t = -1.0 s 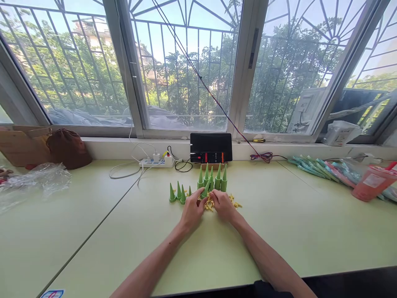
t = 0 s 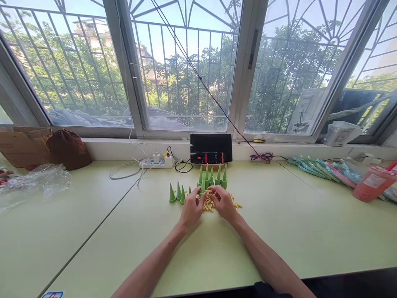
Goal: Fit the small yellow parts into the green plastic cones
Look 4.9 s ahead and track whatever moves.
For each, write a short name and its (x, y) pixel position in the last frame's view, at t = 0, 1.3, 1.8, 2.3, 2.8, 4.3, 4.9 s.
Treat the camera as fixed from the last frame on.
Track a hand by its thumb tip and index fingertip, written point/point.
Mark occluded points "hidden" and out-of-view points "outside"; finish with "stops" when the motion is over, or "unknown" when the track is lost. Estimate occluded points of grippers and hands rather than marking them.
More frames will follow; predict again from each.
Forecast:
right hand: (209, 193)/(207, 190) (210, 194)/(209, 198) (212, 191)/(216, 204) (212, 190)/(216, 203) (209, 193)/(208, 191) (210, 195)/(210, 203) (209, 195)/(208, 202)

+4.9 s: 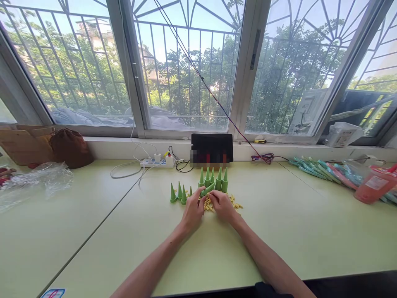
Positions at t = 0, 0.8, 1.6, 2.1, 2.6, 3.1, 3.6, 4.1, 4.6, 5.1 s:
left hand: (205, 197)/(207, 189) (204, 193)/(204, 190) (205, 190)/(204, 203) (207, 192)/(205, 202) (207, 191)/(205, 200) (207, 192)/(204, 202) (208, 193)/(205, 202) (207, 195)/(205, 201) (207, 195)/(208, 194) (203, 190)/(204, 193)
right hand: (210, 195)/(208, 202) (213, 190)/(211, 193) (211, 193)/(209, 193) (211, 193)/(209, 192) (210, 195)/(207, 192) (210, 195)/(209, 199) (211, 195)/(210, 201) (211, 194)/(213, 203) (211, 193)/(217, 202) (211, 191)/(211, 197)

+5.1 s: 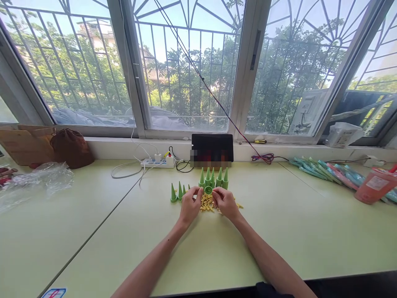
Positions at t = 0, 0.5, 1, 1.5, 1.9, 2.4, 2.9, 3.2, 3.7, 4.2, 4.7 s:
left hand: (204, 190)/(204, 193) (205, 189)/(205, 200) (208, 193)/(207, 200) (208, 196)/(209, 198) (207, 197)/(210, 193) (207, 195)/(211, 189) (207, 191)/(205, 199) (208, 192)/(206, 200) (209, 197)/(208, 198) (209, 196)/(209, 198) (205, 189)/(206, 198)

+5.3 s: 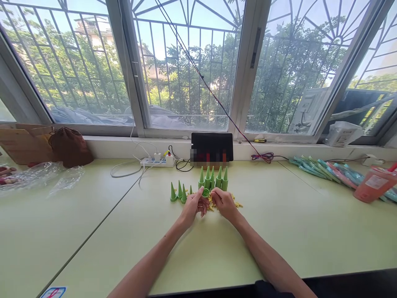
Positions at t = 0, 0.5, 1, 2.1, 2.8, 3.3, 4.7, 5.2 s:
left hand: (205, 188)/(209, 205) (208, 192)/(209, 203) (212, 199)/(208, 204) (207, 198)/(212, 188) (207, 189)/(209, 207) (209, 192)/(208, 208) (210, 193)/(207, 205) (210, 193)/(211, 204)

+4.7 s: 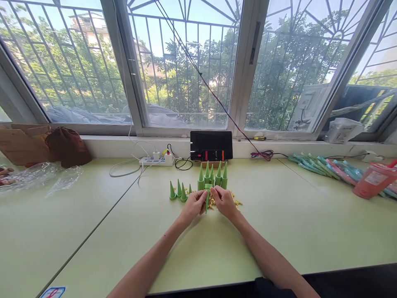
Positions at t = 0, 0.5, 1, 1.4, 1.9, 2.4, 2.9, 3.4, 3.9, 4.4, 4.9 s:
left hand: (210, 191)/(207, 203) (210, 192)/(211, 203) (210, 194)/(207, 192) (207, 198)/(205, 197) (205, 197)/(205, 198) (211, 200)/(210, 206) stops
right hand: (211, 189)/(217, 199) (214, 188)/(215, 201) (218, 184)/(217, 196) (216, 185)/(219, 194) (213, 192)/(213, 196) (213, 199)/(213, 202) (214, 198)/(213, 201) (212, 197)/(213, 199) stops

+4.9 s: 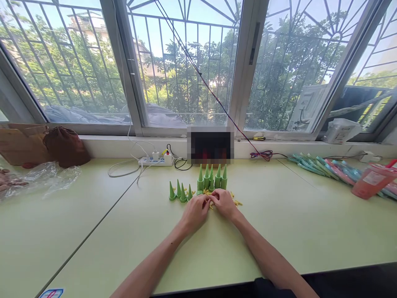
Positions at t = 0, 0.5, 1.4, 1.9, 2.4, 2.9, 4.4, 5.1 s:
green plastic cone: hidden hidden (201, 206) (201, 207) (202, 207) hidden (201, 196) (205, 189)
small yellow part: (208, 195) (208, 193) (206, 190) (207, 191) (207, 191) (212, 187) (211, 188) hidden
left hand: (209, 200)/(210, 206) (208, 197)/(209, 203) (207, 192)/(208, 198) (207, 191)/(208, 195) (207, 191)/(207, 197) (204, 197)/(205, 199) (203, 199)/(203, 192) (208, 197)/(205, 184)
right hand: (210, 196)/(211, 200) (210, 192)/(210, 197) (210, 191)/(208, 192) (209, 191)/(208, 194) (209, 191)/(208, 193) (212, 189)/(212, 191) (211, 188)/(211, 191) (215, 185)/(214, 189)

